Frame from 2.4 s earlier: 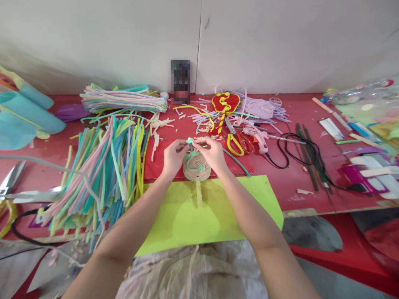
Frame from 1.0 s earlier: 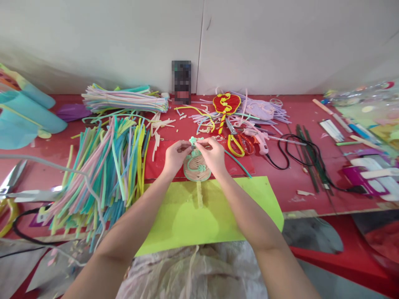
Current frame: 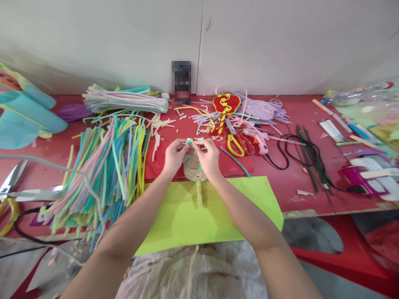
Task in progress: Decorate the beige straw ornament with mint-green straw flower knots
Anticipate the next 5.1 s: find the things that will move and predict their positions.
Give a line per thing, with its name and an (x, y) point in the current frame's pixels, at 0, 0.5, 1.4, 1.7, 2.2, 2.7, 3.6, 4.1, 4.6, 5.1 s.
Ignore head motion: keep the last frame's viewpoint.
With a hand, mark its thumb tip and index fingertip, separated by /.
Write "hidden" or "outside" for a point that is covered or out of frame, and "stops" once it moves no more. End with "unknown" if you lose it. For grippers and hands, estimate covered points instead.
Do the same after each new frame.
left hand: (189, 144)/(189, 143) (190, 144)/(190, 146) (187, 144)/(187, 148) (190, 148)/(193, 145) (190, 149)/(192, 145) (190, 148)/(191, 145) (188, 147)/(191, 147) (187, 144)/(191, 145) (175, 137)/(186, 142) (184, 141)/(185, 143)

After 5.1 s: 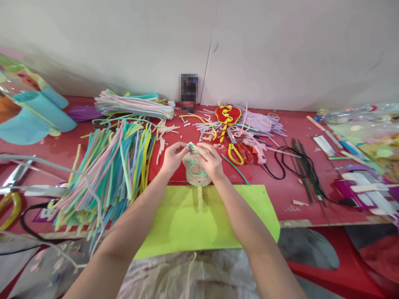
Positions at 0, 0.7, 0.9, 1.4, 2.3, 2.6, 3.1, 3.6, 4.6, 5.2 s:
left hand: (190, 147)/(190, 148) (187, 145)/(187, 146) (188, 145)/(189, 147) (186, 145)/(187, 144) (185, 145)/(186, 145) (188, 147)/(188, 146) (190, 149)/(191, 150) (190, 151)/(192, 151) (197, 152)/(198, 150) (193, 151)/(192, 149)
right hand: (198, 155)/(195, 147) (232, 142)/(224, 138) (202, 152)/(202, 143) (196, 152)/(200, 144) (210, 143)/(202, 147) (204, 148)/(201, 147) (196, 154)/(193, 147) (195, 154)/(190, 146) (207, 146)/(202, 144) (200, 148)/(196, 149)

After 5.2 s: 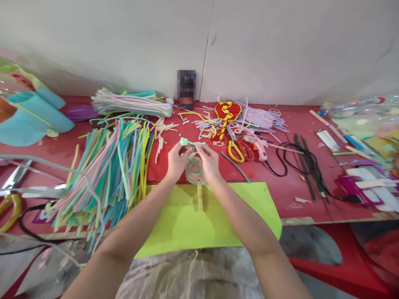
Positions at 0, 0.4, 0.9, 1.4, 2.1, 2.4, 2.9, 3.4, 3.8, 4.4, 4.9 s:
mint-green knotted straw piece: (188, 143) (190, 146) (196, 148) (197, 148) (194, 148) (195, 148) (198, 146) (190, 143) (186, 144) (188, 142) (188, 140)
right hand: (198, 146)/(195, 147) (200, 146)/(197, 150) (200, 148)/(199, 153) (202, 146)/(201, 151) (196, 150)/(195, 153) (195, 151)/(193, 155) (197, 149)/(195, 156) (200, 147)/(196, 147) (196, 148)/(193, 147) (200, 146)/(197, 142) (198, 150)/(194, 147)

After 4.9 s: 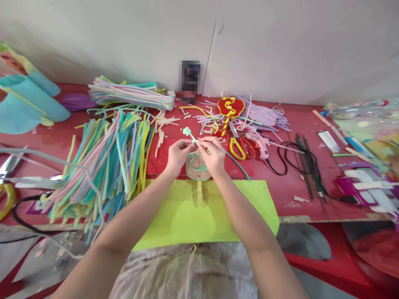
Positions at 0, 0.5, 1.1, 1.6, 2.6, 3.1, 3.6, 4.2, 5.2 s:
mint-green knotted straw piece: (190, 135) (189, 134) (191, 134) (191, 134) (193, 135) (193, 134) (195, 136) (195, 141) (197, 143)
left hand: (196, 144)/(194, 143) (194, 143)/(194, 142) (195, 143)/(194, 143) (194, 143)/(194, 144) (196, 144)/(196, 145) (193, 144)/(194, 143) (196, 145)/(197, 144) (187, 139)/(187, 132) (195, 147)/(198, 146)

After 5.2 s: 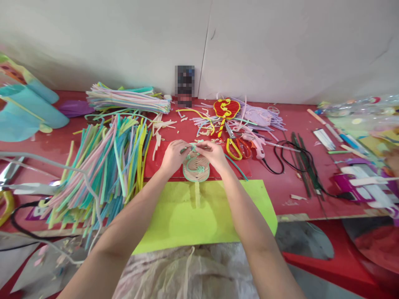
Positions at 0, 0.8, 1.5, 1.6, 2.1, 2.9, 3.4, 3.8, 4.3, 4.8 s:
mint-green knotted straw piece: (193, 145) (196, 144) (196, 145) (196, 145) (197, 145) (196, 145) (190, 146) (188, 147) (185, 139) (187, 139)

